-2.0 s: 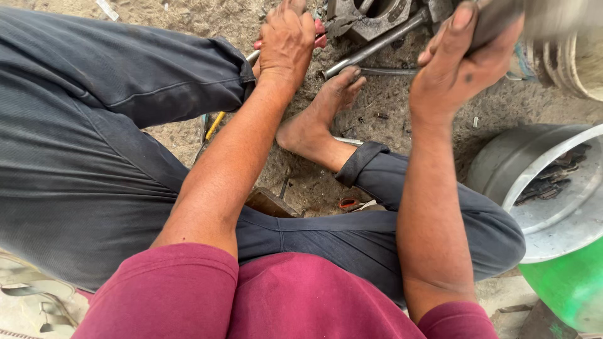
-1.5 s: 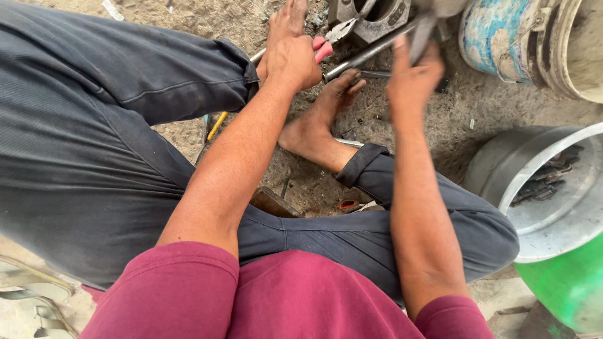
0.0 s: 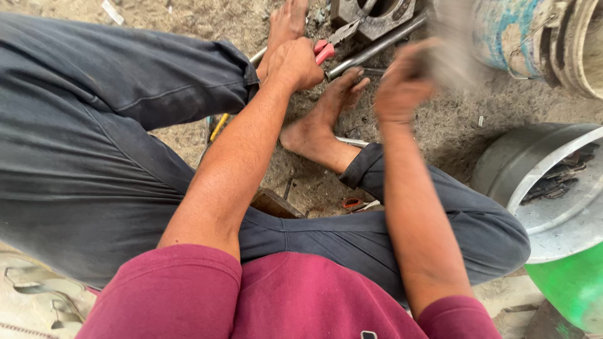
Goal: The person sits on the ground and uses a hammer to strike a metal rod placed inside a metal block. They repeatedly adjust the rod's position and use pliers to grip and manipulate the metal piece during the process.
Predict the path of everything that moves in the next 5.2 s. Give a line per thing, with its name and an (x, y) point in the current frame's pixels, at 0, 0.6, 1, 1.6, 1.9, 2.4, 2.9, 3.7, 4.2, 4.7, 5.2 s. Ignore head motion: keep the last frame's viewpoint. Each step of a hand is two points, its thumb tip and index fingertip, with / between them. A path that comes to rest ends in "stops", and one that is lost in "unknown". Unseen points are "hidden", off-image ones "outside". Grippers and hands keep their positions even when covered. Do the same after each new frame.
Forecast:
small steel hammer: (443, 52) (418, 43) (522, 25) (520, 34) (383, 49) (420, 17) (426, 13) (495, 25) (520, 10) (394, 38) (435, 14)
red-handled pliers: (327, 47) (326, 48) (327, 53) (326, 50) (328, 48) (324, 34) (321, 38) (322, 34) (326, 40) (320, 44) (327, 56)
left hand: (326, 58)/(315, 55) (328, 46)/(314, 35) (324, 58)/(312, 56) (332, 52)/(310, 3) (329, 50)/(305, 21) (301, 35)/(299, 30) (299, 34)/(299, 31) (302, 40)/(298, 35) (302, 40)/(302, 32) (313, 47)/(307, 34) (321, 75)/(315, 66)
right hand: (392, 43)/(404, 38) (389, 53)/(390, 48) (473, 44)/(471, 35) (455, 44)/(451, 45) (368, 71)/(379, 78) (396, 40)/(407, 46) (403, 39)/(407, 39) (438, 37)/(430, 33) (451, 38)/(462, 30) (377, 65)/(385, 79) (403, 45)/(410, 58)

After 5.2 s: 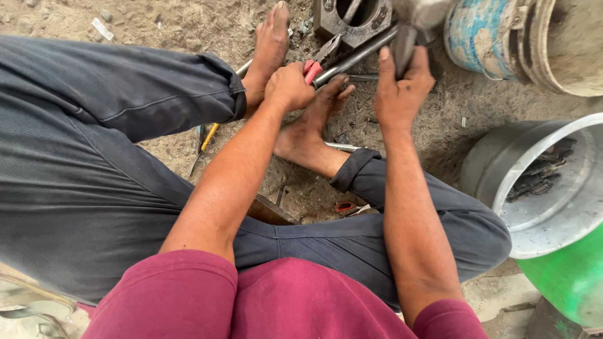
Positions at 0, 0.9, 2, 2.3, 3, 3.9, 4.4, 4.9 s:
small steel hammer: (413, 24) (371, 52) (398, 30) (364, 36) (375, 32) (485, 29) (420, 20) (361, 51)
red-handled pliers: (315, 67) (320, 69) (314, 50) (312, 43) (311, 42) (309, 47) (313, 57) (313, 58)
left hand: (310, 85)/(304, 76) (314, 85)/(310, 77) (296, 48)/(293, 47) (292, 45)/(290, 43) (296, 44)/(286, 40) (287, 44)/(285, 46) (311, 63)/(303, 58) (311, 70)/(300, 63)
right hand: (385, 53)/(393, 66) (358, 70)/(371, 72) (375, 67)/(381, 74) (356, 69)/(364, 72) (361, 67)/(367, 78) (431, 39)/(429, 39) (391, 49)/(398, 50) (353, 78)/(362, 83)

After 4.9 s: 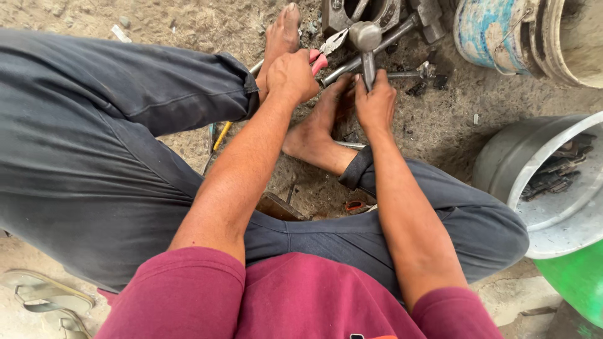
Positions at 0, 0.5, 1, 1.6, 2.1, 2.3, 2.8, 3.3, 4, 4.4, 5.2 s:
small steel hammer: (367, 49) (369, 39) (430, 27) (402, 33) (387, 33) (384, 39) (375, 65) (396, 144) stops
red-handled pliers: (319, 57) (319, 53) (316, 49) (317, 58) (321, 68) (319, 69) (318, 77) (363, 89) (420, 117) (428, 130) (398, 94)
small metal piece: hidden hidden hidden hidden hidden (353, 25) (350, 42) (409, 86) hidden hidden hidden
left hand: (317, 70)/(306, 63) (308, 75)/(312, 71) (310, 55)/(295, 47) (320, 66)/(306, 60) (317, 90)/(315, 83) (314, 95)/(313, 88) (312, 98)/(310, 91) (359, 99)/(349, 80) (399, 108)/(411, 101) (410, 126)/(419, 115) (395, 108)/(386, 93)
right hand: (359, 76)/(369, 81) (363, 64)/(375, 64) (406, 43)/(413, 45) (384, 51)/(393, 69) (367, 63)/(374, 63) (368, 67)/(372, 81) (355, 90)/(356, 103) (400, 88)/(402, 74) (495, 116)/(454, 135) (495, 121)/(456, 134) (446, 104)/(442, 108)

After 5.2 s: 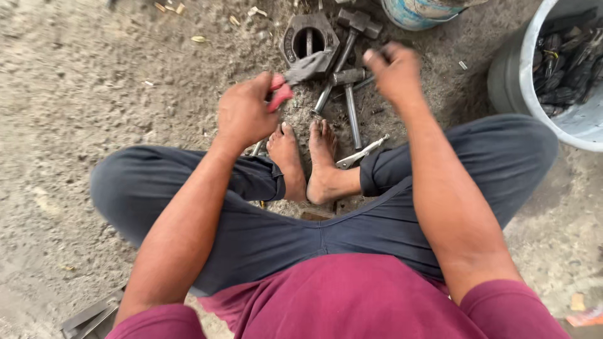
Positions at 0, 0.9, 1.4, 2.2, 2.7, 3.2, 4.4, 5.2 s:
small steel hammer: (351, 100) (351, 100) (351, 100) (351, 100) (365, 93) (306, 59) (286, 73) (283, 74)
red-handled pliers: (285, 84) (298, 106) (296, 108) (286, 97) (284, 98) (277, 105) stops
small metal piece: hidden (337, 64) (328, 60) (316, 65) (305, 70) (296, 75) hidden hidden
left hand: (291, 93)/(277, 90) (291, 132)/(300, 107) (293, 140)/(296, 129) (290, 104)/(272, 102) (278, 105)/(269, 106) (269, 105)/(263, 111) (268, 108)/(262, 110) (278, 109)/(263, 113)
right hand: (368, 56)/(376, 60) (342, 66)/(337, 62) (331, 64)/(322, 53) (350, 72)/(347, 67) (371, 121)/(385, 112) (324, 86)/(333, 84) (308, 95)/(317, 86) (305, 93)/(316, 91)

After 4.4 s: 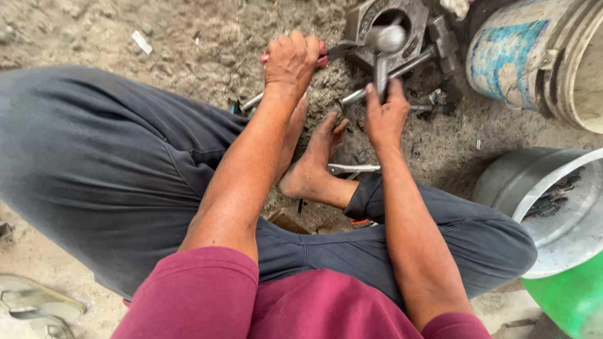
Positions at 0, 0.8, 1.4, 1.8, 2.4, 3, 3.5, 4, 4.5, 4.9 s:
small steel hammer: (383, 53) (381, 51) (369, 59) (514, 51) (522, 38) (523, 54) (478, 8) (397, 29) (397, 76) (380, 88)
red-handled pliers: (322, 53) (321, 55) (320, 56) (319, 58) (317, 56) (320, 57) (318, 57) (304, 62) (300, 56) (347, 90)
left hand: (311, 50)/(305, 46) (316, 58)/(300, 49) (314, 55)/(303, 46) (317, 60)/(296, 53) (310, 61)/(291, 51) (320, 63)/(298, 54) (318, 61)/(293, 54) (282, 76)/(281, 79) (290, 65)/(279, 61) (297, 75)/(289, 67)
right hand: (369, 84)/(380, 82) (369, 80)/(377, 85) (358, 83)/(373, 81) (453, 58)/(452, 55) (451, 59)/(450, 53) (455, 66)/(442, 63) (432, 43)/(428, 47) (374, 63)/(380, 76) (369, 93)/(373, 107) (362, 92)/(371, 100)

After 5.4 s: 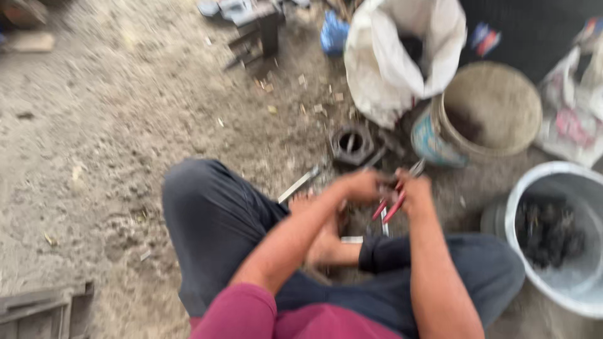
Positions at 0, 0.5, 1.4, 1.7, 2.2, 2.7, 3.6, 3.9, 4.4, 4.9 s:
red-handled pliers: (396, 196) (397, 232) (376, 224) (376, 224) (376, 224) (376, 224) (401, 244) (391, 238) (404, 237) (404, 237)
steel punch rod: (392, 193) (392, 193) (392, 193) (401, 206) (406, 214) (409, 156) (340, 150) (333, 152) (338, 156) (345, 160)
left hand: (390, 198)/(393, 184) (332, 159)/(334, 153) (349, 157)/(345, 158) (353, 157)/(347, 159) (343, 142)/(336, 141) (389, 162)/(394, 153) (354, 159)/(350, 155) (349, 159)/(346, 156) (354, 163)/(352, 160) (355, 167)/(355, 162)
right hand: (399, 170)/(399, 174) (391, 206)/(404, 209) (383, 202)/(385, 213) (387, 204)/(397, 211) (404, 204)/(407, 215) (400, 146)/(415, 159) (361, 215)/(370, 218) (364, 227)/(373, 226) (359, 223)/(373, 222) (359, 228)/(378, 226)

